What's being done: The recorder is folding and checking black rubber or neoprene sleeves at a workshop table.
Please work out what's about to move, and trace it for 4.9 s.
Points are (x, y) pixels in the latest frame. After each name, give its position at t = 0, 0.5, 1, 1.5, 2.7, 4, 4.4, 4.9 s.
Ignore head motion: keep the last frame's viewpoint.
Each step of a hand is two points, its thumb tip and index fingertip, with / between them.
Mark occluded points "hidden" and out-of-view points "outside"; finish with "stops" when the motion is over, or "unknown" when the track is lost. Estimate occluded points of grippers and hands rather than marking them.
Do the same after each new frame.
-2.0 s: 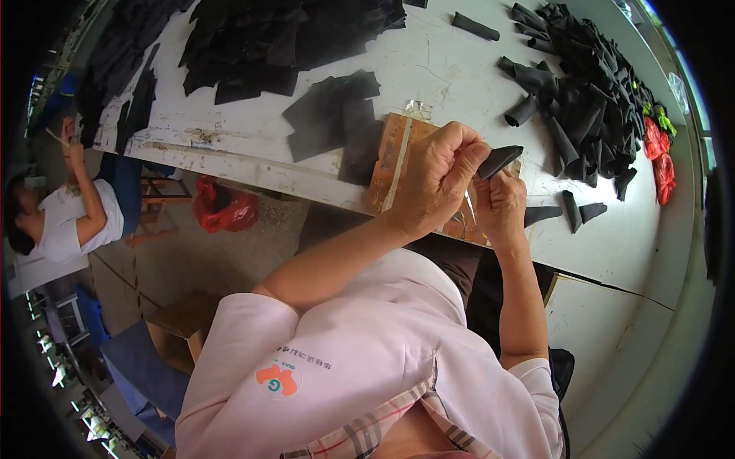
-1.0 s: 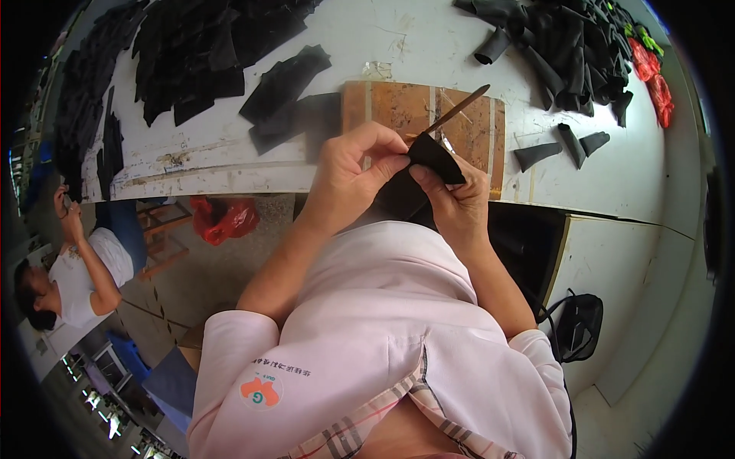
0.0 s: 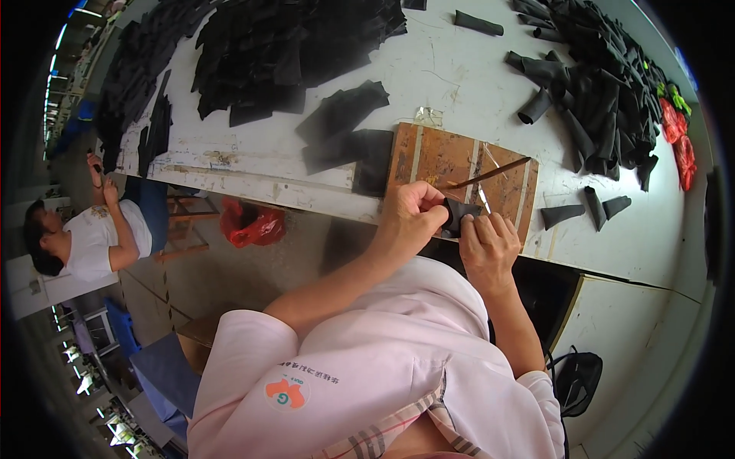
black neoprene sleeve: (459, 217) (446, 196) (450, 173) (455, 186) (574, 191) (520, 156) (526, 175) (562, 124)
left hand: (443, 209)/(444, 208) (458, 215)/(456, 212) (447, 206)/(444, 190) (448, 190)/(451, 179) (511, 160)/(526, 139) (517, 182)/(515, 165) (522, 169)/(521, 161) (400, 129)/(393, 122)
right hand: (468, 228)/(470, 223) (462, 216)/(468, 208) (459, 214)/(462, 214) (477, 199)/(473, 209) (557, 156)/(543, 179) (475, 185)/(478, 181) (476, 189)/(481, 196) (535, 151)/(513, 170)

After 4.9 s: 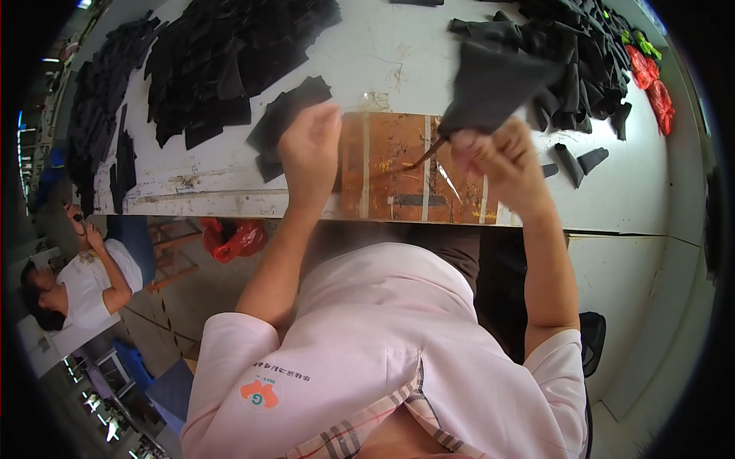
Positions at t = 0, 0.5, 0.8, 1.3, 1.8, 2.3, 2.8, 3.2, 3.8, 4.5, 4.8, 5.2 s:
black neoprene sleeve: (334, 161) (334, 161) (332, 159) (396, 193) (392, 216) (431, 166) (406, 180) (419, 179) (445, 190) (431, 152) (407, 114) (472, 163)
left hand: (342, 123)/(336, 117) (319, 169)/(309, 172) (329, 176)/(323, 179) (383, 205)/(374, 199) (385, 187)/(384, 186) (408, 195)/(409, 190) (402, 197)/(406, 179) (408, 208)/(414, 187) (429, 183)/(432, 166) (409, 126)/(430, 115) (383, 105)/(411, 91) (454, 154)/(434, 104)
right hand: (479, 121)/(461, 145) (445, 170)/(441, 163) (398, 198)/(402, 201) (409, 187)/(412, 187) (415, 212)/(419, 205) (417, 199)/(424, 188) (421, 195)/(424, 196) (429, 190)/(422, 193) (467, 174)/(464, 188) (451, 134)/(444, 160) (432, 112)/(429, 142) (453, 120)/(444, 146)

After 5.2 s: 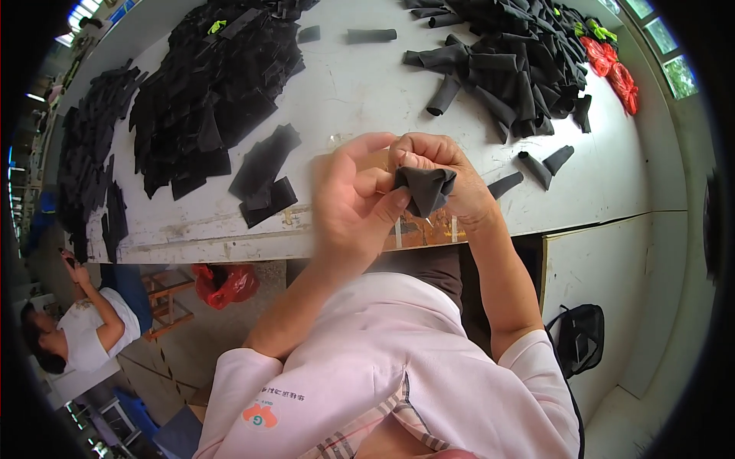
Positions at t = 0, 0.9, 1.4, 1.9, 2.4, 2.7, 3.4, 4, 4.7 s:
black neoprene sleeve: (424, 188) (391, 174) (425, 171) (416, 174) (384, 165) (396, 170) hidden hidden hidden
black neoprene sleeve: (269, 202) (269, 202) (269, 202) (269, 202) (269, 202) (269, 202) (352, 201) (377, 221) (360, 214)
left hand: (405, 183)/(384, 141) (380, 180)/(379, 166) (422, 180)/(418, 176) (420, 179)/(408, 175) (353, 163)/(369, 157) (367, 175)/(374, 168) (306, 202)/(308, 195) (347, 239)/(344, 233) (370, 233)/(365, 229)
right hand: (403, 152)/(399, 176) (396, 192)/(405, 187) (394, 194)/(399, 196) (392, 200)/(393, 201) (399, 191)/(407, 190) (395, 194)/(400, 195) (374, 217)/(356, 230) (366, 224)/(375, 220) (372, 232)/(373, 221)

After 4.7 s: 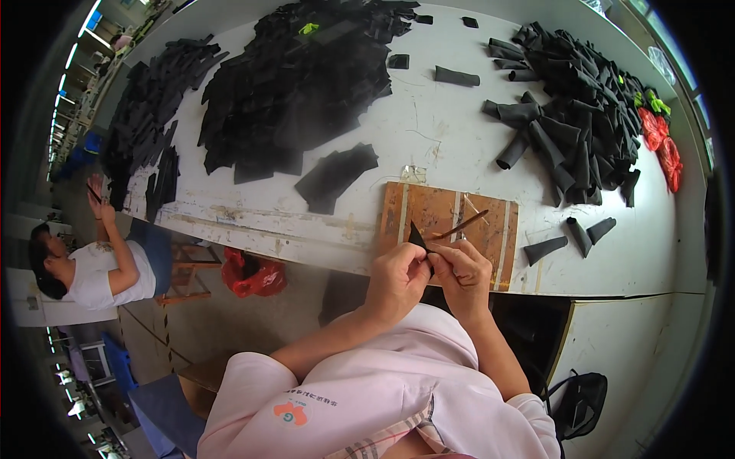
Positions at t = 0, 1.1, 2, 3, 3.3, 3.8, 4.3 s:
black neoprene sleeve: (419, 243) (441, 268) (464, 212) (460, 200) (466, 212) (460, 212) (484, 223)
left hand: (428, 263)/(424, 258) (438, 281)/(445, 244) (445, 191)/(460, 182) (442, 180)/(459, 171) (452, 198)/(461, 184) (436, 197)/(452, 187) (467, 219)/(473, 205)
right hand: (431, 262)/(433, 252) (464, 252)/(457, 260) (486, 192)/(478, 216) (479, 189)/(476, 212) (483, 191)/(471, 205) (475, 194)/(466, 211) (496, 211)/(485, 208)

